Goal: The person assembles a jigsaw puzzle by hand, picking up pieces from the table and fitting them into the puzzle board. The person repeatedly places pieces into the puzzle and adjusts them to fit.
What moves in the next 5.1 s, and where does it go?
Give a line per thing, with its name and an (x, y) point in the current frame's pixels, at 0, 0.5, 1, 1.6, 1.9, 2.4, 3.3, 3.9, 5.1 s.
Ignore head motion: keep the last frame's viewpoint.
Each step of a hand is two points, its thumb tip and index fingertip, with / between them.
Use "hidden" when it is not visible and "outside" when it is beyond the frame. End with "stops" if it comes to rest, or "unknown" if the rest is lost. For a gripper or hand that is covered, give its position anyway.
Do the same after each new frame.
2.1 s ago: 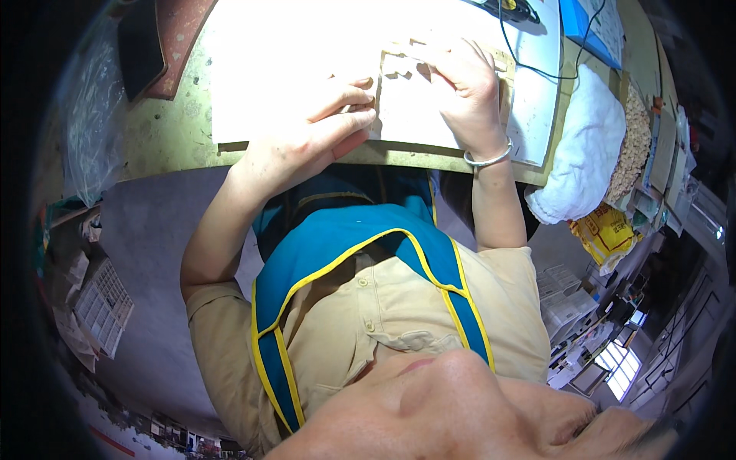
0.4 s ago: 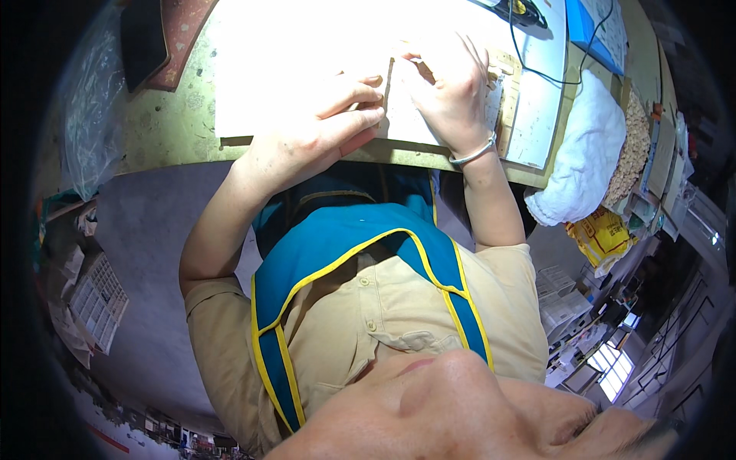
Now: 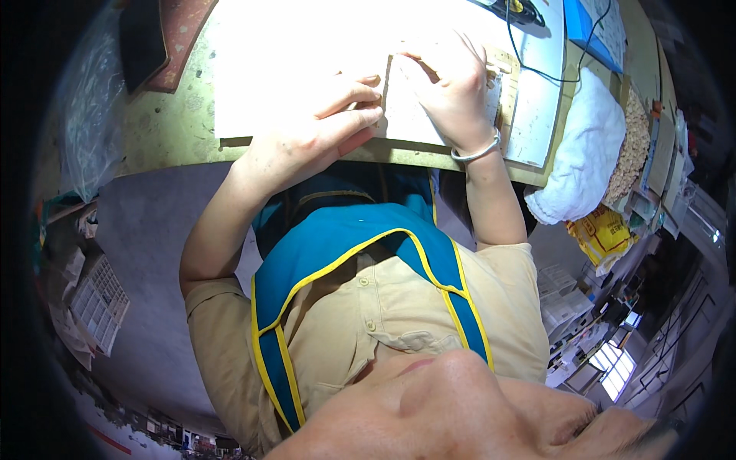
small white jigsaw piece: hidden (415, 64) (418, 66) (411, 55) (416, 54) (412, 58) (408, 51) hidden hidden
small white jigsaw piece: hidden hidden hidden hidden hidden hidden hidden (490, 85) (414, 56)
right hand: (413, 59)/(406, 46) (422, 76)/(428, 66) (424, 68)/(431, 62) (420, 66)/(427, 60) (416, 68)/(423, 60) (412, 71)/(421, 60) (409, 62)/(411, 54) (485, 100)/(497, 87) (414, 67)/(422, 62)

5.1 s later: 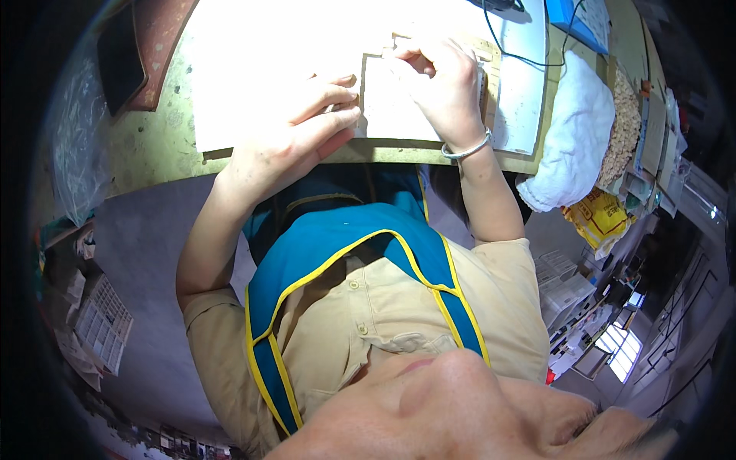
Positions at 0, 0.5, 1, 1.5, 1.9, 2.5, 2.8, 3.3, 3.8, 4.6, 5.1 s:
small white jigsaw piece: hidden hidden hidden (484, 82) (464, 87) (456, 94) (412, 86) (398, 79) (395, 72) (394, 76) (382, 74)
right hand: (391, 63)/(399, 57) (397, 58)/(398, 49) (398, 60)/(392, 42) (479, 89)/(486, 80) (455, 93)/(463, 80) (452, 99)/(458, 95) (413, 95)/(419, 89) (402, 90)/(401, 83) (409, 81)/(413, 70) (397, 84)/(400, 74) (390, 83)/(389, 75)

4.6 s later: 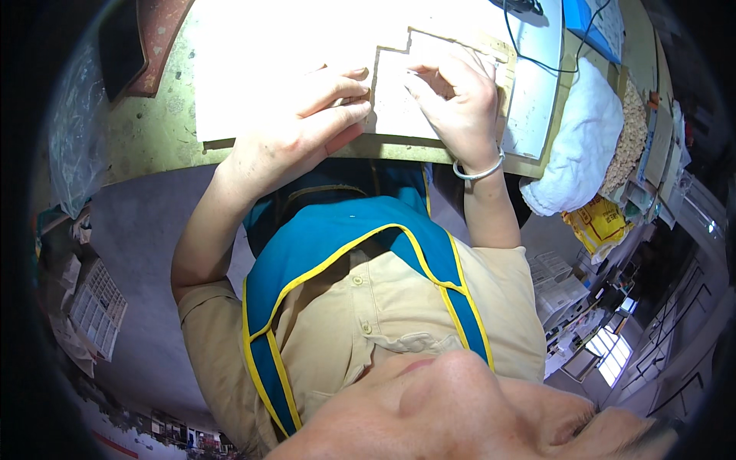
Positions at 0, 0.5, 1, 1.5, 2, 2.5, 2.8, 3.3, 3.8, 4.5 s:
small white jigsaw piece: (408, 71) (396, 68) (392, 60) (383, 52) stops
small white jigsaw piece: hidden hidden hidden hidden hidden (460, 87) (417, 76) (407, 68) (392, 53) (391, 49)
right hand: (409, 78)/(413, 69) (402, 78)/(401, 69) (396, 70)/(402, 60) (388, 62)/(393, 54) (469, 81)/(472, 70) (459, 95)/(463, 84) (421, 74)/(424, 66) (418, 75)/(420, 64) (394, 64)/(400, 59) (473, 72)/(480, 65)

